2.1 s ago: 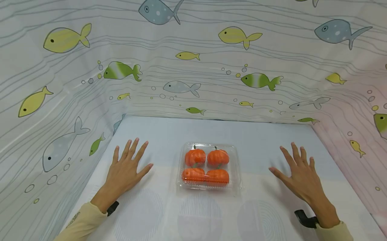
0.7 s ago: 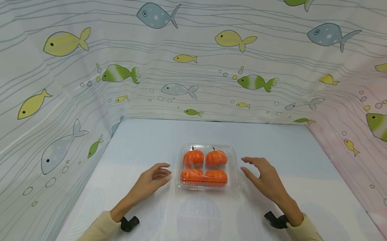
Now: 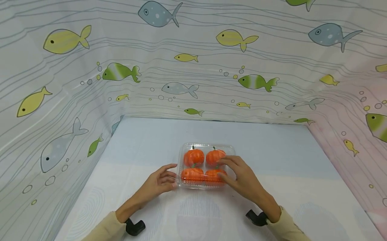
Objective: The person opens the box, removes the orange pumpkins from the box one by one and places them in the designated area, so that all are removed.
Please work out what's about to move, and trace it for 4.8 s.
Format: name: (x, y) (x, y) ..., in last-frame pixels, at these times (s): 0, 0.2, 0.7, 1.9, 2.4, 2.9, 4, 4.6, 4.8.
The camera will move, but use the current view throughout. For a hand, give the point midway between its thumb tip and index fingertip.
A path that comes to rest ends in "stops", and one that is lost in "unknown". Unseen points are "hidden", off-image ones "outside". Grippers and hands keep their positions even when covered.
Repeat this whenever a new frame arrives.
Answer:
right hand: (215, 171) (205, 174) (189, 178) (180, 179) (181, 178) (181, 178) (196, 177) (213, 178) (216, 179)

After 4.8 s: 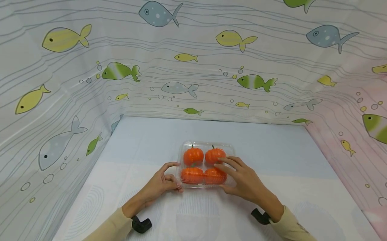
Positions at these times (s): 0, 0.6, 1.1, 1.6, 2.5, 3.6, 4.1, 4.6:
clear plastic clamshell box: (206, 165) (206, 165) (206, 163) (206, 163) (207, 163) (208, 156) (208, 152) (208, 150)
right hand: (215, 178) (220, 177) (221, 174) (221, 174) (230, 161) (241, 139) (238, 128) (235, 122)

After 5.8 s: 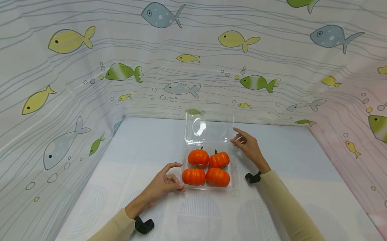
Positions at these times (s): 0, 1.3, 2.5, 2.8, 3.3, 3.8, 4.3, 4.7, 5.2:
small orange pumpkin: (218, 177) (218, 177) (218, 177) (218, 177) (218, 177) (218, 177) (219, 176) (223, 173) (228, 163)
right hand: (229, 136) (229, 139) (228, 154) (224, 162) (221, 172) (215, 180) (213, 176) (217, 175) (224, 165)

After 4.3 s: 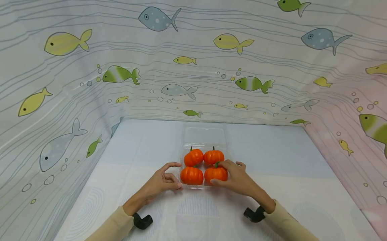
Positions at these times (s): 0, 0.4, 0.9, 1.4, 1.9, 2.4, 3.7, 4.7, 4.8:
small orange pumpkin: (216, 175) (219, 172) (225, 162) (228, 158) (234, 152) (241, 148) (252, 143) stops
right hand: (210, 175) (214, 174) (220, 164) (223, 159) (230, 154) (238, 150) (249, 144) stops

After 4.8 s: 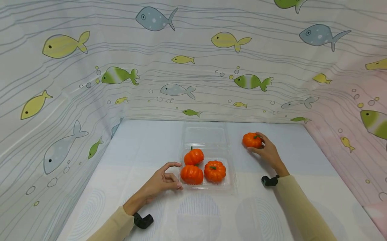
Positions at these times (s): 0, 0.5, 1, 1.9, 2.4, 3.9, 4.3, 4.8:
small orange pumpkin: (215, 171) (215, 171) (215, 171) (215, 171) (215, 171) (212, 166) (212, 164) (216, 161)
right hand: (250, 140) (251, 138) (248, 137) (224, 152) (214, 162) (207, 171) (208, 168) (212, 164)

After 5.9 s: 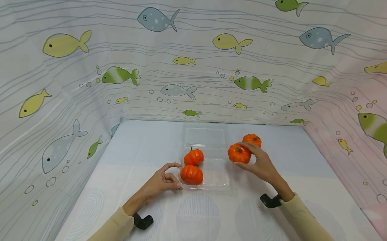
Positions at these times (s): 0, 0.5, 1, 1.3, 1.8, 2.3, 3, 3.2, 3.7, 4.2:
small orange pumpkin: (239, 154) (253, 150) (263, 148) (269, 145) (274, 143) stops
right hand: (234, 155) (248, 150) (259, 147) (266, 144) (270, 141) (271, 141) (270, 140) (273, 137) (271, 136) (254, 136)

